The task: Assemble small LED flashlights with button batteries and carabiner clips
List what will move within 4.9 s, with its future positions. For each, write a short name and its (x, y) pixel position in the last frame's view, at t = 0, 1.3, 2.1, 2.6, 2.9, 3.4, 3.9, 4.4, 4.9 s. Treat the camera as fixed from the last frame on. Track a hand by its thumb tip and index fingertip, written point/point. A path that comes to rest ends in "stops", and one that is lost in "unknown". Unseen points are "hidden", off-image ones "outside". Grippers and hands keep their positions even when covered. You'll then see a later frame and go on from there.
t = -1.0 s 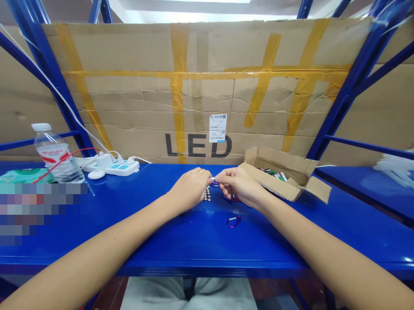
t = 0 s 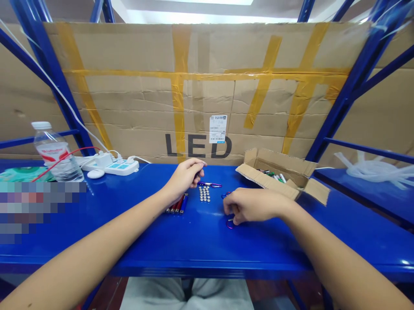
blue mini flashlight: (197, 176) (208, 178) (209, 184) (212, 176) (214, 179) (221, 173) stops
purple carabiner clip: (231, 221) (218, 184) (217, 185) hidden hidden hidden hidden hidden hidden
left hand: (204, 164)/(208, 166) (212, 181)/(210, 186) (215, 188)/(213, 187) (210, 179)/(208, 177) (215, 180)/(216, 179) (180, 144)/(202, 155) (185, 147)/(208, 159) (181, 145)/(204, 156) (182, 146)/(205, 157)
right hand: (238, 223)/(234, 219) (220, 181)/(218, 185) (231, 188)/(220, 190) (224, 178)/(224, 177) (220, 181)/(218, 187) (225, 175)/(225, 178) stops

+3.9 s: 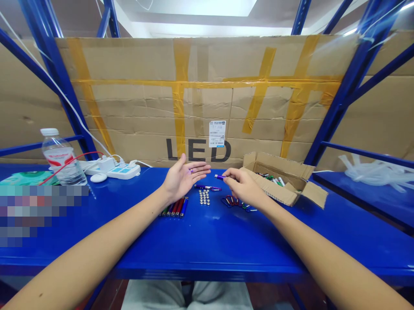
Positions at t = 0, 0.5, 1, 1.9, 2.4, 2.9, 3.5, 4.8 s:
blue mini flashlight: (221, 177) (221, 175) (221, 175) (221, 176) (221, 176) (225, 174) (227, 172) (202, 177)
left hand: (185, 152)/(207, 163) (182, 150)/(203, 161) (182, 150)/(204, 162) (184, 152)/(206, 163) (185, 153)/(207, 164) (186, 155)/(205, 165) (186, 155)/(204, 165) (190, 174)/(191, 175)
right hand: (224, 178)/(223, 182) (224, 177)/(223, 180) (224, 176)/(224, 181) (224, 177)/(222, 180) (224, 177)/(222, 180) (227, 175)/(226, 178) (229, 173)/(227, 177) (203, 178)/(202, 179)

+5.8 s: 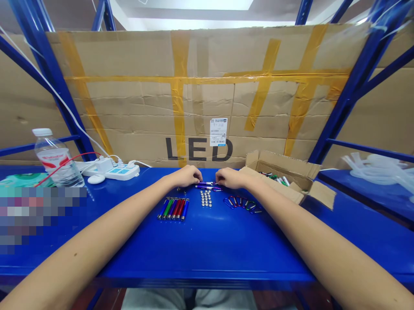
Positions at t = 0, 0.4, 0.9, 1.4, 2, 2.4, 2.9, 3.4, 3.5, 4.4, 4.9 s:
blue mini flashlight: (185, 209) (185, 209) (185, 209) (185, 209) (185, 209) (185, 209) (185, 209) (185, 209) (185, 209) (202, 226) (222, 185)
left hand: (199, 182)/(203, 183) (199, 182)/(200, 186) (201, 187)/(202, 185) (201, 188)/(202, 185) (183, 195)/(185, 190) (179, 187)/(181, 187) (264, 163)/(266, 162) (205, 176)/(207, 177) (190, 182)/(194, 184) (193, 182)/(193, 186) (207, 203)/(208, 207)
right hand: (223, 183)/(219, 187) (223, 186)/(220, 188) (218, 191)/(218, 190) (219, 192)/(218, 189) (212, 179)/(211, 181) (228, 176)/(227, 180) (281, 142)/(279, 147) (240, 170)/(238, 175) (222, 187)/(219, 191) (208, 235)/(206, 233) (229, 192)/(222, 191)

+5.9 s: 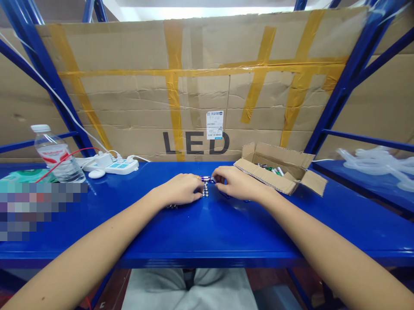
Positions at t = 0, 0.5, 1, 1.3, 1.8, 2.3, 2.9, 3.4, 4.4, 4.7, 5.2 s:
blue mini flashlight: (213, 179) (214, 179) (212, 179) (212, 179) (214, 175) (214, 173) (219, 168) (214, 175) (212, 174) (213, 175) (218, 170)
silver button battery: hidden (197, 196) (197, 197) (200, 191) (205, 182) (210, 171) hidden hidden hidden hidden hidden
silver button battery: hidden (196, 199) (198, 200) (198, 200) (198, 200) (198, 200) hidden hidden (209, 173) hidden hidden
left hand: (200, 193)/(199, 196) (194, 193)/(198, 197) (194, 196)/(197, 199) (194, 196)/(195, 199) (203, 176)/(205, 177) (205, 175)/(210, 173) (200, 196)/(199, 197) (196, 201)/(197, 202) (208, 173)/(210, 174) (209, 175)/(211, 177) (193, 195)/(195, 198)
right hand: (220, 183)/(215, 184) (220, 183)/(215, 184) (218, 185)/(214, 186) (217, 185)/(214, 186) (219, 178)/(212, 178) (214, 177)/(210, 175) (216, 170)/(217, 164) (216, 176)/(211, 175) (211, 178)/(207, 175) (211, 177)/(208, 175) (215, 172)/(217, 168)

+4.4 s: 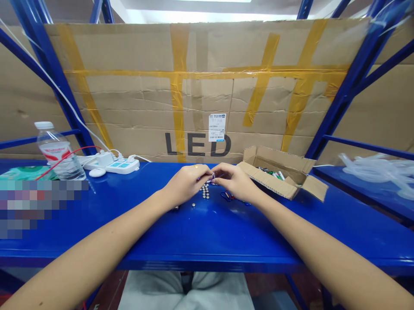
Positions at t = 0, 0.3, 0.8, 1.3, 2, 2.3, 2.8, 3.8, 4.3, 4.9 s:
silver button battery: (193, 205) (193, 205) (193, 205) (200, 194) (209, 180) hidden hidden hidden hidden hidden
left hand: (210, 176)/(212, 177) (211, 178)/(212, 180) (194, 197)/(196, 200) (190, 203)/(193, 207) (208, 179)/(213, 180) (204, 173)/(206, 173) (194, 180)/(195, 182) (185, 189)/(190, 192) (207, 175)/(209, 172) (208, 176)/(210, 168)
right hand: (213, 180)/(209, 177) (213, 179)/(210, 177) (217, 174)/(219, 170) (212, 186)/(212, 183) (211, 186)/(211, 184) (210, 183)/(210, 179) (211, 181)/(213, 176) (212, 181)/(211, 177) (213, 180)/(206, 177) (213, 178)/(211, 178)

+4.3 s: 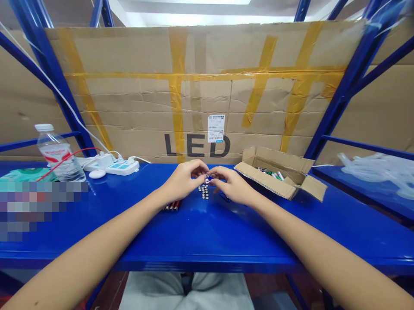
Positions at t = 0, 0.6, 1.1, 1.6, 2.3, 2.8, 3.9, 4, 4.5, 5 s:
blue mini flashlight: (211, 177) (214, 176) (216, 179) (213, 178) (218, 179) (213, 179) (211, 175) (211, 175) (200, 169) (200, 170)
flashlight end cap with chain: (207, 177) (207, 176) (208, 175) (208, 177) (208, 178) (209, 178) (208, 172) (207, 171) (197, 160) (197, 161)
blue carabiner clip: (223, 196) (223, 196) (223, 196) (223, 196) (223, 196) (223, 196) (223, 196) (223, 196) (220, 190) (217, 184)
left hand: (206, 176)/(208, 173) (208, 177)/(209, 169) (208, 176)/(210, 169) (207, 177)/(210, 168) (207, 179)/(211, 170) (208, 179)/(211, 172) (213, 178)/(211, 173) (212, 175)/(211, 171) (200, 163)/(201, 158) (201, 164)/(203, 159)
right hand: (212, 181)/(205, 177) (212, 179)/(211, 178) (213, 181)/(213, 178) (214, 178)/(211, 181) (212, 182)/(215, 179) (213, 179)/(213, 183) (211, 175)/(210, 174) (214, 173)/(213, 172) (226, 195)/(227, 200) (217, 205)/(222, 206)

